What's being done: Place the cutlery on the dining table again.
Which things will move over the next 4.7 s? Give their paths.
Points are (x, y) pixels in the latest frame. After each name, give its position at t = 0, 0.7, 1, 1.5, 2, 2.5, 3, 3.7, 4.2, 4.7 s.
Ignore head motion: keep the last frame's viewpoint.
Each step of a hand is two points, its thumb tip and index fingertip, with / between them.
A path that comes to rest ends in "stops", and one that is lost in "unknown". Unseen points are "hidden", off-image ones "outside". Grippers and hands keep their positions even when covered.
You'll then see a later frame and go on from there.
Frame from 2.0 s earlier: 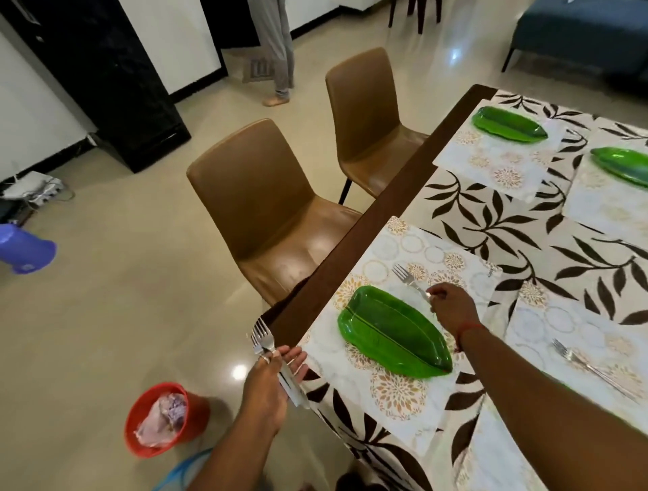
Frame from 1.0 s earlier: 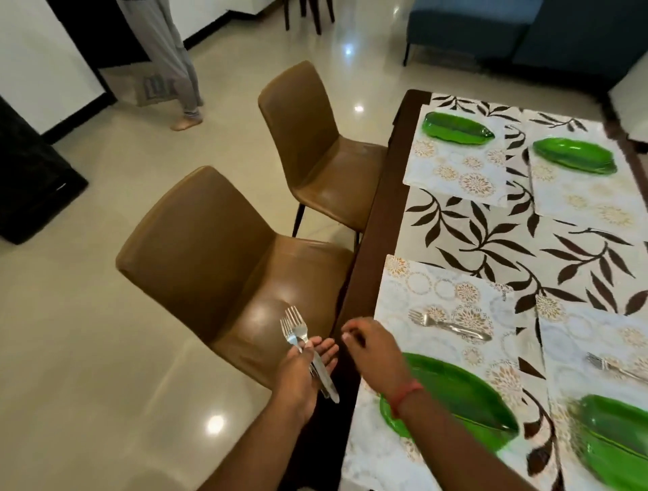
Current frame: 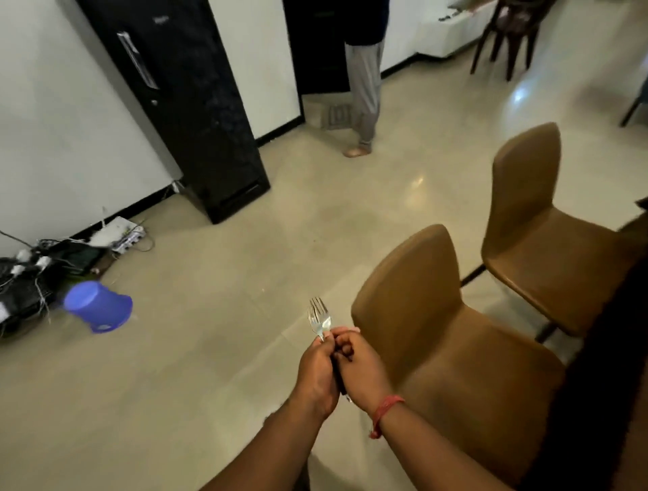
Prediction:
steel fork: (329, 344) (203, 191) (244, 131) (352, 82) (452, 60) (544, 34) outside outside outside outside
left hand: (334, 338)/(352, 333) (224, 212)/(236, 215) (258, 155)/(266, 158) (360, 107)/(366, 113) (455, 89)/(459, 97) (541, 66)/(545, 74) (639, 75)/(639, 81) outside outside outside
right hand: (340, 358)/(325, 344) (224, 227)/(215, 221) (252, 165)/(246, 154) (357, 117)/(352, 111) (449, 101)/(447, 94) (534, 75)/(532, 69) (627, 79)/(632, 74) outside outside outside

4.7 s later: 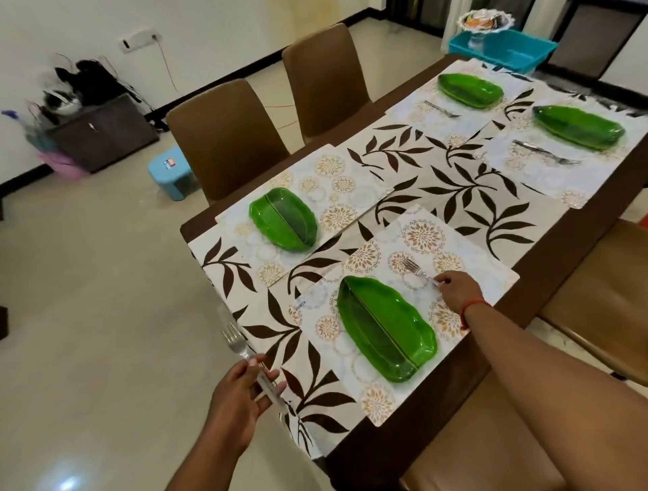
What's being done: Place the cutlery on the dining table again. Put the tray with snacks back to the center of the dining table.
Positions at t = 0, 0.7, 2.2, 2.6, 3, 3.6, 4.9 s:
steel fork: (255, 368) (274, 337) (334, 202) (326, 194) (330, 186) stops
left hand: (255, 364)/(267, 361) (275, 333)/(282, 334) (179, 198)/(186, 200) (175, 185)/(183, 187) (93, 163)/(102, 165) (83, 128)/(86, 137) (249, 34)/(256, 31)
right hand: (443, 287)/(436, 282) (307, 325)/(305, 321) (335, 197)/(331, 195) (304, 180)/(304, 177) (125, 160)/(125, 159) (100, 134)/(117, 134) (259, 33)/(275, 30)

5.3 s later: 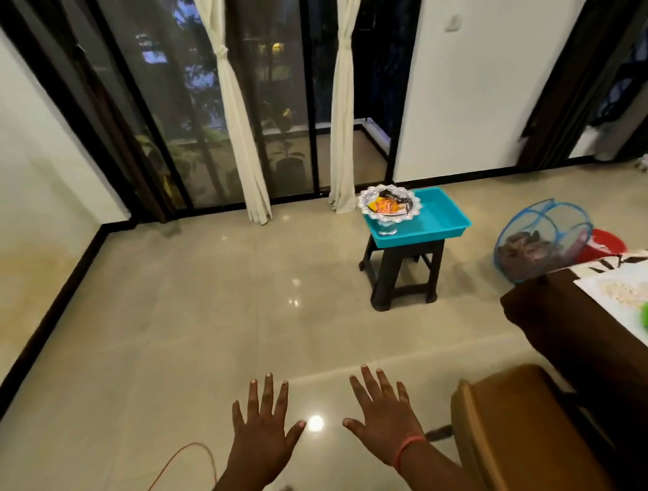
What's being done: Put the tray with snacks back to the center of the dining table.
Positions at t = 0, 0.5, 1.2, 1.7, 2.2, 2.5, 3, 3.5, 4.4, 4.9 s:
silver tray with snack packets: (389, 205) (389, 205) (389, 205) (389, 203) (392, 201) (429, 187) (544, 221) outside outside outside
left hand: (300, 422)/(282, 397) (330, 267)/(320, 260) (371, 181)/(367, 174) (375, 178)/(374, 185) (377, 174)/(375, 180) (414, 158)/(411, 161) (526, 178)/(529, 177) outside outside outside
right hand: (346, 431)/(358, 402) (369, 259)/(381, 251) (402, 202)/(416, 201) (404, 205)/(404, 210) (407, 208)/(414, 207) (447, 198)/(455, 193) (577, 243)/(596, 243) outside outside outside

